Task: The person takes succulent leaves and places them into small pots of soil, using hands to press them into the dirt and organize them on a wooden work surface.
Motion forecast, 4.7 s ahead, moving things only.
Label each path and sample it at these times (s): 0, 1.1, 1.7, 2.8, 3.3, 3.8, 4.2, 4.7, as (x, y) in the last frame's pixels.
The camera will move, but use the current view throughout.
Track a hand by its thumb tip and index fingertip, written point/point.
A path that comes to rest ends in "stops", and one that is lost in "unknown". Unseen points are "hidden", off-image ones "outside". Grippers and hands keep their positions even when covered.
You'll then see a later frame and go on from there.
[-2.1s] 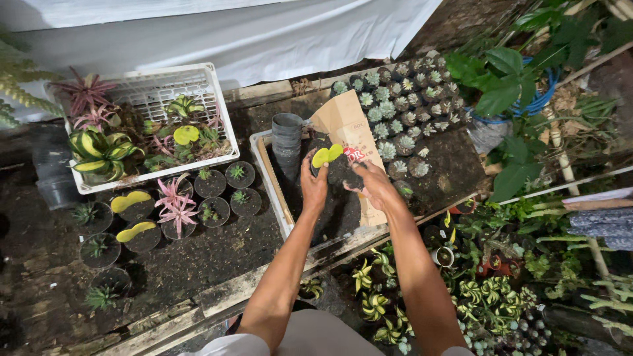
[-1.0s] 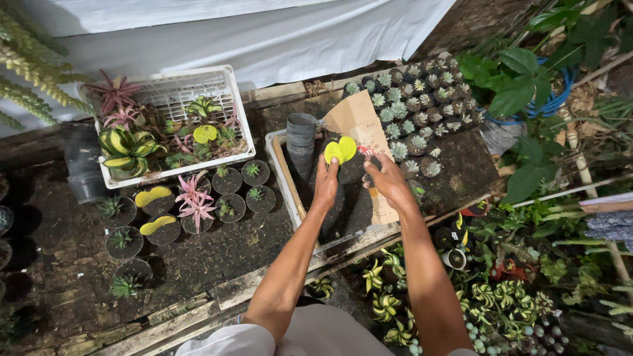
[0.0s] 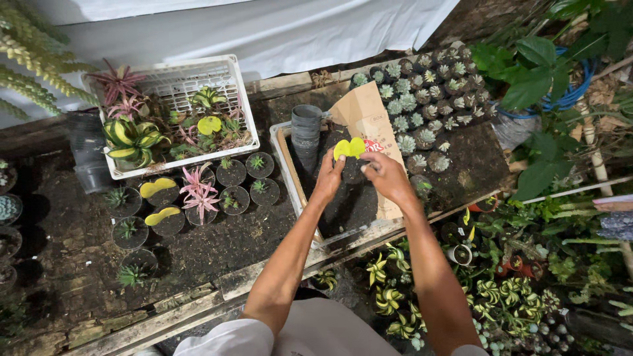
small black pot with a yellow heart-shaped leaf: (351, 160) (363, 182) (374, 181) (372, 183) (381, 186) stops
left hand: (344, 157)/(343, 147) (350, 151)/(349, 153) (384, 185)/(367, 166) (372, 168)/(357, 157) (368, 167)/(373, 165) (368, 166)/(373, 161) (368, 165)/(373, 158) (365, 166)/(367, 157)
right hand: (364, 169)/(360, 155) (374, 174)/(375, 166) (389, 176)/(391, 168) (387, 179)/(390, 171) (395, 184)/(397, 176) (393, 188)/(399, 177) stops

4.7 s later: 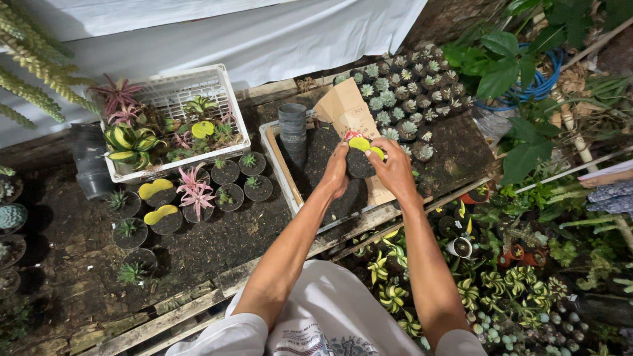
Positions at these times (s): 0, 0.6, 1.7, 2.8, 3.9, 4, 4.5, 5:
small black pot with a yellow heart-shaped leaf: (361, 158) (358, 157) (355, 155) (356, 155) (349, 153) stops
left hand: (345, 142)/(348, 137) (345, 143)/(347, 137) (342, 142)/(349, 139) (340, 139)/(339, 136) (333, 139)/(332, 138) (332, 139)/(338, 136) stops
right hand: (367, 153)/(371, 146) (364, 151)/(367, 144) (344, 166)/(349, 149) (345, 177)/(350, 146) (331, 189)/(337, 148) (341, 186)/(345, 149) (345, 179)/(347, 148) (349, 179)/(347, 151)

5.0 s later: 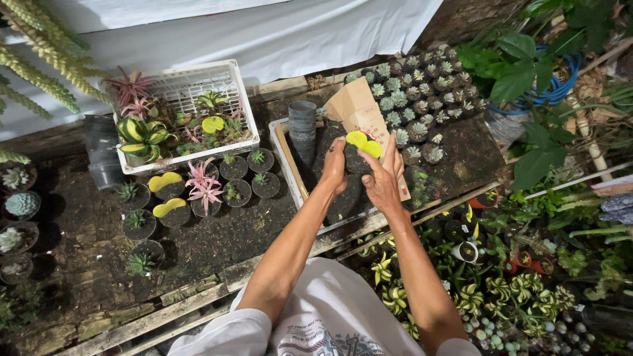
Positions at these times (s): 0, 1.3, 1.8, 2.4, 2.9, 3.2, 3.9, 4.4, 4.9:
small black pot with a yellow heart-shaped leaf: (360, 154) (361, 157) (360, 156) (354, 153) (352, 153) (351, 153) (346, 154) (344, 156) (348, 160)
left hand: (343, 137)/(350, 134) (344, 142)/(348, 140) (343, 142)/(346, 140) (342, 141)/(344, 139) (339, 136)/(338, 136) (337, 136)/(336, 135) (330, 139)/(329, 136) (328, 141)/(329, 137) (333, 144)/(335, 142)
right hand: (360, 178)/(358, 150) (354, 182)/(360, 150) (343, 183)/(353, 146) (331, 194)/(341, 152) (342, 191)/(354, 152) (339, 193)/(352, 153) (333, 201)/(344, 162) (338, 197)/(350, 161) (358, 187)/(348, 160)

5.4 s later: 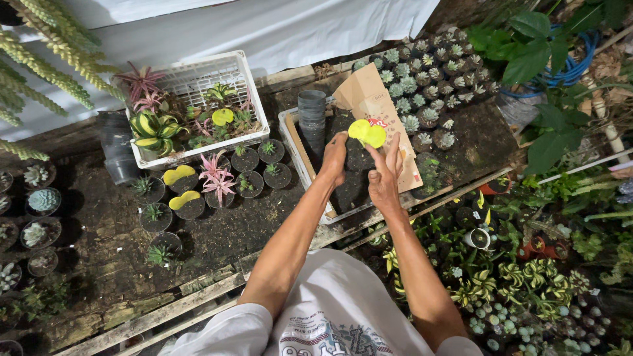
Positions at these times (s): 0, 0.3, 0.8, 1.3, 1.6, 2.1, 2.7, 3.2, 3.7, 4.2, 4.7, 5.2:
right hand: (369, 170)/(366, 143) (372, 167)/(366, 141) (378, 139)/(389, 124) (368, 148)/(378, 139) (364, 149)/(373, 140) (372, 144)/(382, 137) (362, 159)/(364, 141) (356, 160)/(357, 140) (344, 179)/(348, 147) (344, 188)/(351, 155) (355, 178)/(367, 144) (395, 144)/(404, 129)

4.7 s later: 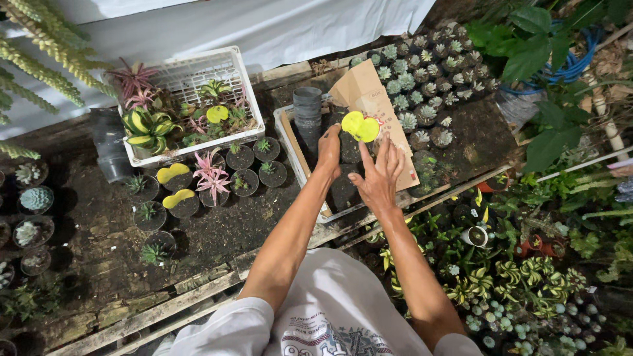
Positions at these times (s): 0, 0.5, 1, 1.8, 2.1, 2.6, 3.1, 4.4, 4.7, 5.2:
small black pot with a yellow heart-shaped leaf: (357, 138) (359, 140) (357, 145) (350, 142) (345, 141) (343, 140) (340, 117) (338, 119) (340, 125) (344, 131)
left hand: (341, 123)/(342, 124) (346, 122)/(345, 123) (345, 127)/(343, 128) (334, 118)/(339, 130) (331, 121)/(334, 131) (348, 126)/(342, 129) (341, 102)/(337, 101) (333, 104)/(334, 106) (335, 110)/(337, 112) (342, 116)/(340, 118)
right hand: (348, 178)/(361, 143) (389, 144)/(399, 128) (362, 145)/(364, 137) (358, 141)/(360, 136) (350, 144)/(354, 137) (351, 145)/(355, 136) (399, 121)/(383, 116) (339, 155)/(341, 154) (365, 117)/(361, 126) (377, 119)/(375, 117)

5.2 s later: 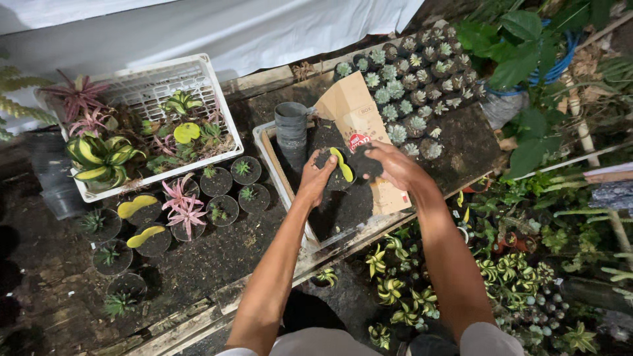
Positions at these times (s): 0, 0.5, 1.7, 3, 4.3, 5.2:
small black pot with a yellow heart-shaped leaf: (336, 168) (341, 169) (316, 163) (313, 163) (358, 187) (366, 191)
left hand: (335, 152)/(331, 152) (340, 156)/(336, 151) (313, 152)/(311, 148) (307, 152)/(307, 149) (357, 170)/(355, 172) (371, 165)/(364, 161)
right hand: (373, 155)/(371, 150) (362, 151)/(349, 141) (336, 170)/(334, 164) (315, 201)/(327, 196) (376, 165)/(360, 159) (388, 168)/(364, 162)

